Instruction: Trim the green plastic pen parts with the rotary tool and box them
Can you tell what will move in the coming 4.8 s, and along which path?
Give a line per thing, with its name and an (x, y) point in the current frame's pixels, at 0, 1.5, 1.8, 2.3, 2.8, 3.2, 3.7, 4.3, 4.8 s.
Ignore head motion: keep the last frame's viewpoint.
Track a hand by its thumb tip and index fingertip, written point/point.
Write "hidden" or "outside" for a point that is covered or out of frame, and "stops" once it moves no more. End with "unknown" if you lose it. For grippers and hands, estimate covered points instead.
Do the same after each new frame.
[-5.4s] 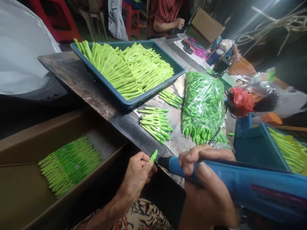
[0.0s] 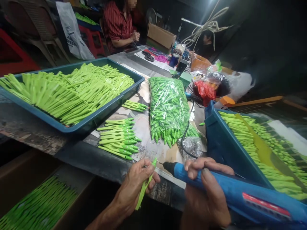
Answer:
blue rotary tool: (235, 190) (253, 225) (249, 225) (243, 223) (238, 223) (235, 226) (224, 220) (208, 214) (193, 211)
green plastic pen: (146, 183) (139, 187) (137, 189) (137, 191) (135, 194) (132, 193) (127, 189) (122, 191) (113, 204)
left hand: (155, 164)/(154, 171) (144, 170)/(146, 174) (141, 172)/(144, 176) (141, 174)/(142, 181) (140, 177)/(141, 184) (138, 180)/(140, 180) (134, 178)/(136, 177) (129, 181)/(126, 179) (121, 192)/(123, 188)
right hand: (204, 172)/(211, 166) (219, 202)/(224, 192) (212, 198)/(221, 190) (209, 195)/(216, 187) (210, 201)/(214, 191) (204, 200)/(208, 190) (195, 197)/(199, 188) (181, 191)/(186, 182) (170, 192)/(173, 182)

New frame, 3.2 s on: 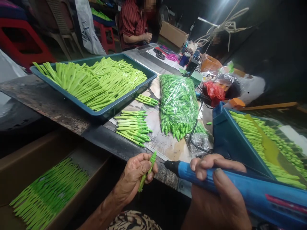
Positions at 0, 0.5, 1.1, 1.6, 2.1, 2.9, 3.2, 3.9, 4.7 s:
blue rotary tool: (245, 188) (236, 184) (223, 178) (211, 175) (201, 174) (189, 169) (185, 167) (181, 165) hidden
green plastic pen: (147, 171) (143, 168) (139, 169) (131, 177) (123, 185) (126, 181) (128, 178) (129, 174) (130, 173)
left hand: (153, 161)/(154, 161) (149, 160)/(150, 160) (145, 162)/(141, 160) (139, 168)/(139, 167) (131, 172)/(132, 175) (135, 166)/(131, 171) (136, 164)/(132, 171) (137, 165)/(132, 171) (138, 166)/(133, 171)
right hand: (217, 172)/(222, 164) (210, 170)/(214, 162) (198, 165)/(204, 157) (189, 164)/(193, 155) (181, 162)/(184, 153) (166, 162)/(170, 152) (162, 159)/(165, 150) (158, 158)/(163, 148) unknown

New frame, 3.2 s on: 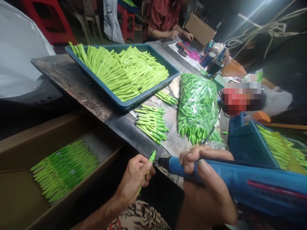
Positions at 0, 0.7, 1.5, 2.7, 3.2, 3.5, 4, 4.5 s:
blue rotary tool: (237, 180) (231, 177) hidden (223, 172) (221, 171) (240, 183) (275, 205) (282, 199)
green plastic pen: (146, 171) (147, 168) (147, 167) (148, 166) (148, 166) (147, 167) (150, 155) (152, 119)
left hand: (154, 160)/(149, 166) (156, 161)/(149, 165) (156, 162)/(150, 166) (157, 160)/(149, 164) (157, 160)/(149, 165) (156, 160)/(149, 164) (155, 152)/(154, 155) (157, 120)/(161, 122)

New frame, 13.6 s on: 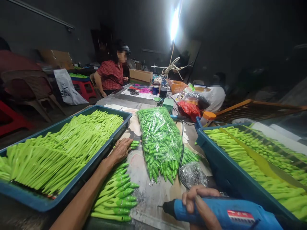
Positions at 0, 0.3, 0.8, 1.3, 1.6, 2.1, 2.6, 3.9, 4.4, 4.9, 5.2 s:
blue rotary tool: (225, 213) (224, 212) (227, 213) (240, 224) outside outside outside outside outside outside outside
green plastic pen: hidden hidden (128, 142) (129, 148) (147, 217) outside outside outside outside outside outside
left hand: (130, 147)/(134, 141) (131, 147)/(136, 140) (136, 146)/(140, 145) (137, 144)/(138, 141) (151, 199)/(152, 196) (162, 221)/(166, 224) (162, 220)/(166, 222) (152, 220)/(158, 229) (149, 226)/outside outside outside
right hand: (194, 196)/(200, 192) (193, 196)/(199, 192) (196, 195)/(200, 192) (205, 203)/(208, 198) (212, 211)/(215, 205) outside/(234, 229) outside outside/(240, 229) outside/(233, 226) outside/(233, 228) outside

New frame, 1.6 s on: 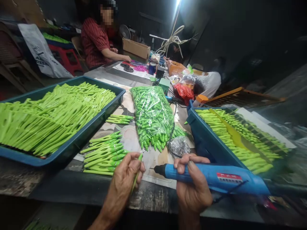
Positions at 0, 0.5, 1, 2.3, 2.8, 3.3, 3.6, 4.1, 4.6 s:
blue rotary tool: (215, 177) (232, 194) (232, 197) (236, 196) (231, 192) (230, 194) (230, 194) (218, 196) (194, 204)
green plastic pen: (137, 171) (147, 197) (148, 197) (142, 195) (141, 196) (140, 197) (137, 207) (125, 217) outside
left hand: (141, 159)/(142, 157) (149, 175)/(152, 177) (150, 175)/(152, 176) (141, 174)/(146, 180) (138, 177)/(142, 185) (139, 181)/(140, 186) (140, 187)/(140, 195) (133, 198)/(136, 204) (113, 217)/(118, 224)
right hand: (191, 163)/(194, 160) (200, 176)/(205, 172) (199, 178)/(204, 174) (206, 178)/(209, 172) (201, 176)/(205, 170) (201, 177)/(204, 172) (201, 178)/(206, 173) (190, 179)/(194, 174) (169, 188)/(170, 178)

